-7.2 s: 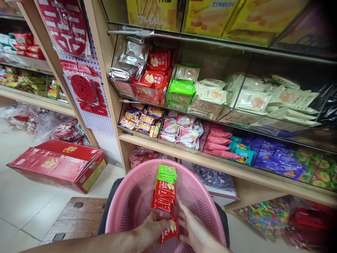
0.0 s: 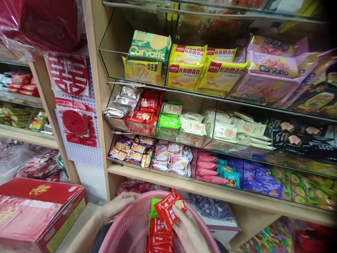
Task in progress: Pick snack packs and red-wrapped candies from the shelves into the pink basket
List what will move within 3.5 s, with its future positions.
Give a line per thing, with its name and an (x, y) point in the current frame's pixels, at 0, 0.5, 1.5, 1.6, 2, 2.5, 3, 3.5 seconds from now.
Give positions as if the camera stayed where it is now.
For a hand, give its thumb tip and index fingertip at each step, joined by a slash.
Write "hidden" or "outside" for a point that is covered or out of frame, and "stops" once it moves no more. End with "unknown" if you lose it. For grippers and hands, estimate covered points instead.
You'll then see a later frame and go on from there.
small bunch of red snack packs: (170, 209) (163, 218) (168, 204) (168, 205) (168, 214) (169, 213) (169, 226) (170, 227)
left hand: (139, 198)/(142, 196) (170, 198)/(173, 193) (160, 196)/(157, 189) (163, 199)/(159, 191) (167, 220)/(169, 194) (166, 222)/(171, 202) (162, 237)/(174, 216) (165, 243)/(175, 207)
right hand: (174, 205)/(171, 201) (167, 217)/(163, 208) (185, 204)/(175, 201) (184, 205)/(175, 201) (175, 215)/(174, 211) (182, 211)/(174, 206) (192, 210)/(190, 204) (182, 216)/(178, 208)

